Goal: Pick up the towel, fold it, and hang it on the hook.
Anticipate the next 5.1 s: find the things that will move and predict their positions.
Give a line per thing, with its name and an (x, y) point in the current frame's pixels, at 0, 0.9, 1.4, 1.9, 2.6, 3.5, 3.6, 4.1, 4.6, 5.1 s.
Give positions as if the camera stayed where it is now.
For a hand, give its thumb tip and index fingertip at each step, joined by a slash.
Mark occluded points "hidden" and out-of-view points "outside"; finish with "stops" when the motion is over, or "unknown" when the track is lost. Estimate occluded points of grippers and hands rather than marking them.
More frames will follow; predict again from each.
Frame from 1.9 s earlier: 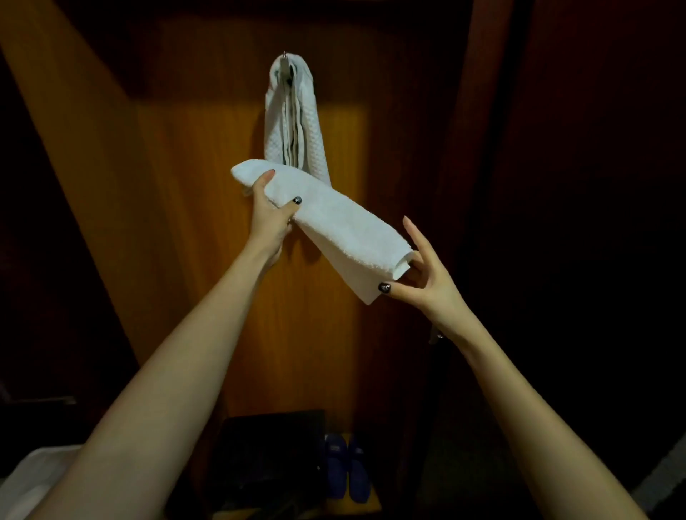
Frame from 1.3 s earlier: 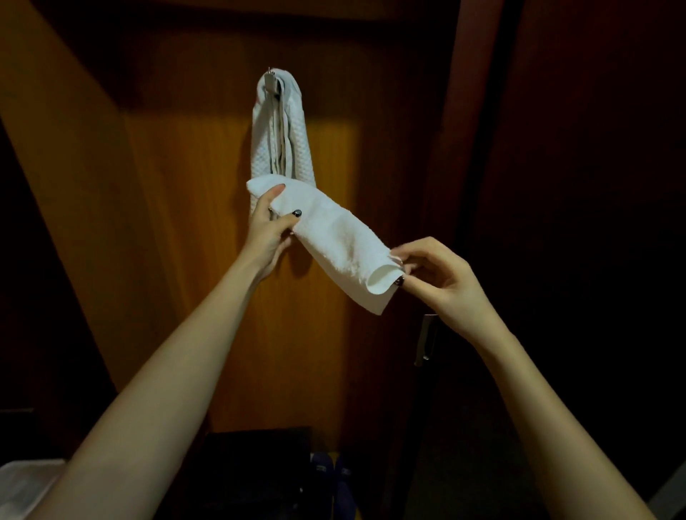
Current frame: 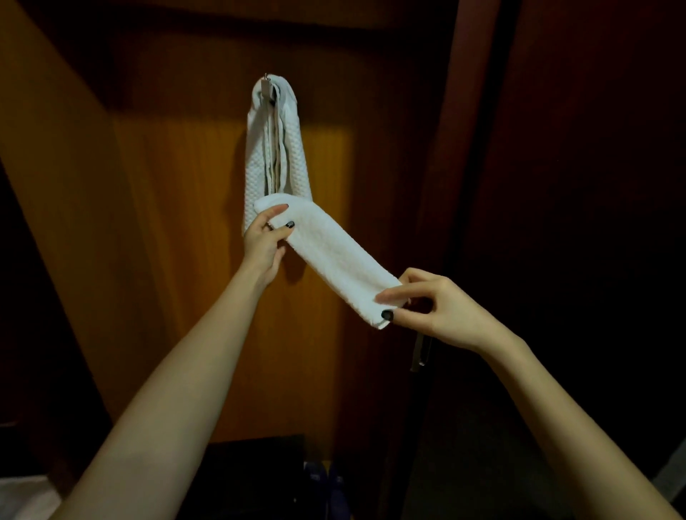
small white washcloth: (332, 257) (276, 95) (263, 62) (276, 103) (274, 105) (271, 110) (272, 108) (281, 111) hidden hidden
left hand: (294, 230)/(290, 208) (198, 101)/(188, 75) (186, 68)/(187, 57) (244, 145)/(249, 138) (240, 136)/(245, 127) (256, 146)/(252, 136) (251, 143)/(249, 131) (282, 238)/(278, 212) (502, 440)/(509, 405) (679, 508)/outside
right hand: (384, 309)/(375, 301) (369, 109)/(358, 84) (341, 62)/(338, 53) (303, 159)/(302, 151) (278, 120)/(286, 86) (289, 133)/(287, 104) (293, 136)/(291, 109) (323, 258)/(323, 230) (534, 510)/(532, 469) outside

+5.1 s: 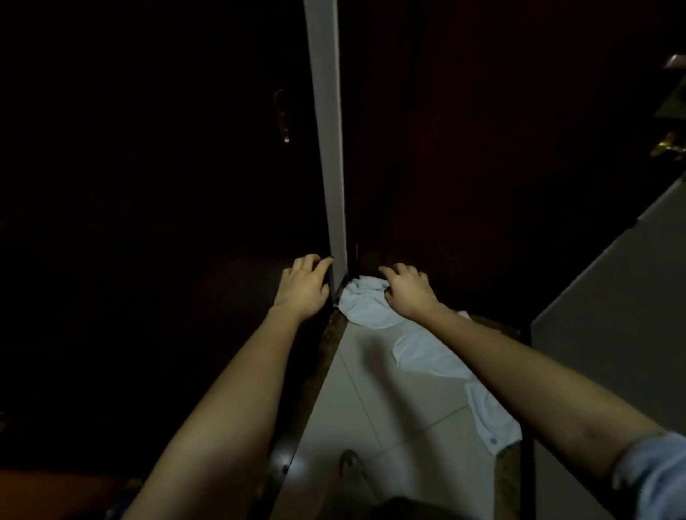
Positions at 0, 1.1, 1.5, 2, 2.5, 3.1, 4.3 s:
white towel with flower logo: (367, 302) (367, 302) (367, 302) (387, 294) (404, 216) (414, 156) outside
left hand: (326, 284)/(328, 255) (385, 286)/(389, 278) (391, 303)/(397, 299) (395, 278)/(392, 280) (398, 188)/(400, 189) (378, 61)/(380, 59) unknown
right hand: (387, 289)/(382, 265) (409, 299)/(408, 291) (399, 310)/(398, 305) (411, 282)/(411, 283) (438, 193)/(434, 193) (492, 22)/(491, 10) unknown

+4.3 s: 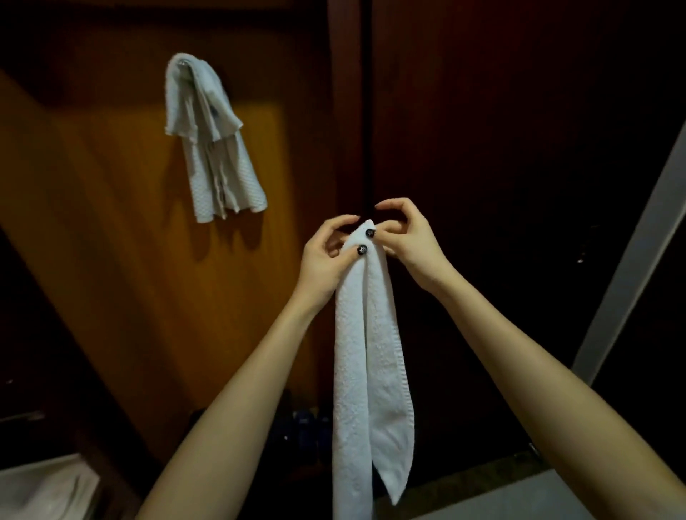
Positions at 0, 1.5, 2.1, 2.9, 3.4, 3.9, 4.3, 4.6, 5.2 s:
white towel with flower logo: (367, 370) (263, 362) (297, 382) (277, 407) (265, 391) (276, 389) (291, 382) (296, 390) (291, 393)
left hand: (366, 246)/(359, 217) (198, 255)/(204, 246) (272, 284)/(269, 273) (273, 294)/(269, 291) (252, 277)/(248, 274) (258, 276)/(254, 273) (264, 282)/(261, 279) (268, 293)/(271, 287) (268, 291)/(269, 284)
right hand: (371, 235)/(375, 209) (323, 270)/(315, 260) (282, 267)/(277, 259) (283, 297)/(283, 296) (275, 294)/(280, 295) (270, 306)/(277, 301) (288, 280)/(281, 274) (295, 288)/(285, 281) (296, 293)/(286, 288)

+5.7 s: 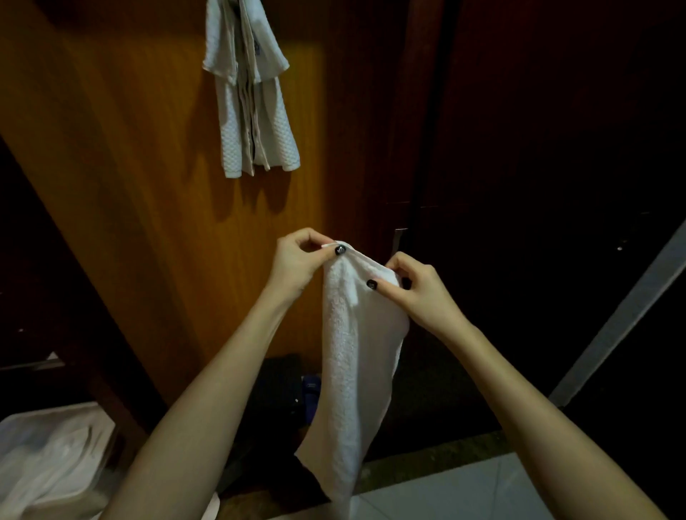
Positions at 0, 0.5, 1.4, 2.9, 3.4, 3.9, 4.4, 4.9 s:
white towel with flower logo: (354, 365) (354, 338) (353, 346) (347, 373) (322, 369) (328, 329) (345, 336) (351, 316)
left hand: (339, 248)/(334, 245) (321, 220)/(319, 219) (304, 218)/(296, 220) (329, 252)/(338, 245) (307, 236)/(307, 223) (271, 224)/(297, 197) (330, 260)/(343, 244) (354, 242)/(360, 208)
right hand: (370, 280)/(383, 284) (421, 282)/(439, 291) (434, 233)/(429, 214) (351, 256)/(354, 258) (357, 263)/(371, 254) (345, 205)/(332, 172) (370, 185)/(358, 147) (390, 178)/(401, 137)

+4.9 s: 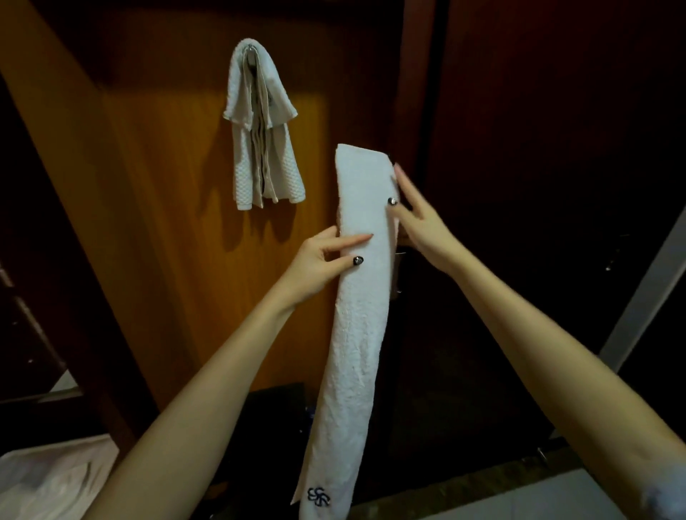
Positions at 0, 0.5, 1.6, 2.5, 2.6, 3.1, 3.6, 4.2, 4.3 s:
white towel with flower logo: (357, 327) (364, 301) (346, 281) (355, 259) (356, 248) (359, 250) (371, 249) (368, 235) (369, 242)
left hand: (358, 259)/(363, 230) (351, 207)/(324, 145) (324, 193)/(321, 160) (338, 187)/(324, 156) (333, 181)/(315, 150) (313, 186)/(293, 153) (305, 223)/(310, 202) (308, 211)/(315, 201) (301, 218)/(317, 215)
right hand: (388, 205)/(396, 170) (372, 283)/(398, 230) (355, 265)/(356, 228) (352, 270)/(370, 253) (354, 266)/(370, 253) (370, 270)/(369, 268) (397, 265)/(392, 258) (399, 254)/(386, 239) (397, 262)/(382, 260)

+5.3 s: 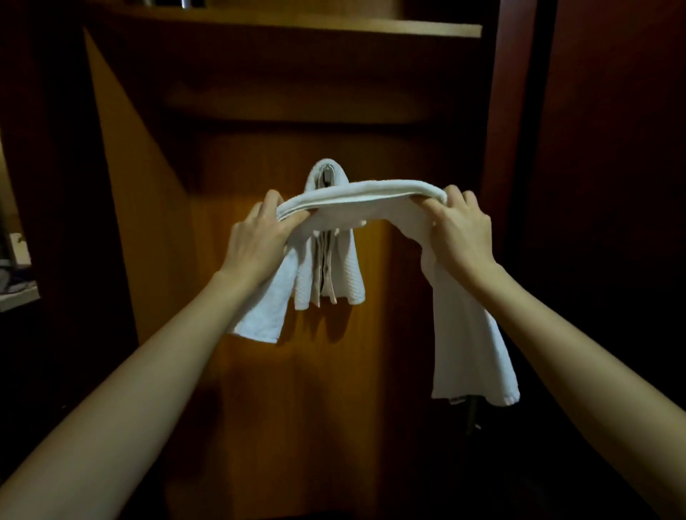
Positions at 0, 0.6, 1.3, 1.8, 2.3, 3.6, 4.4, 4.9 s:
white towel with flower logo: (375, 199) (334, 126) (364, 245) (360, 247) (351, 230) hidden hidden hidden
left hand: (289, 233)/(299, 207) (258, 157)/(269, 135) (296, 223)/(296, 198) (307, 232)/(307, 206) (311, 242)/(304, 212) outside outside outside
right hand: (434, 216)/(419, 190) (380, 146)/(365, 117) (369, 208)/(354, 181) (367, 228)/(364, 200) (353, 244)/(350, 211) outside outside outside

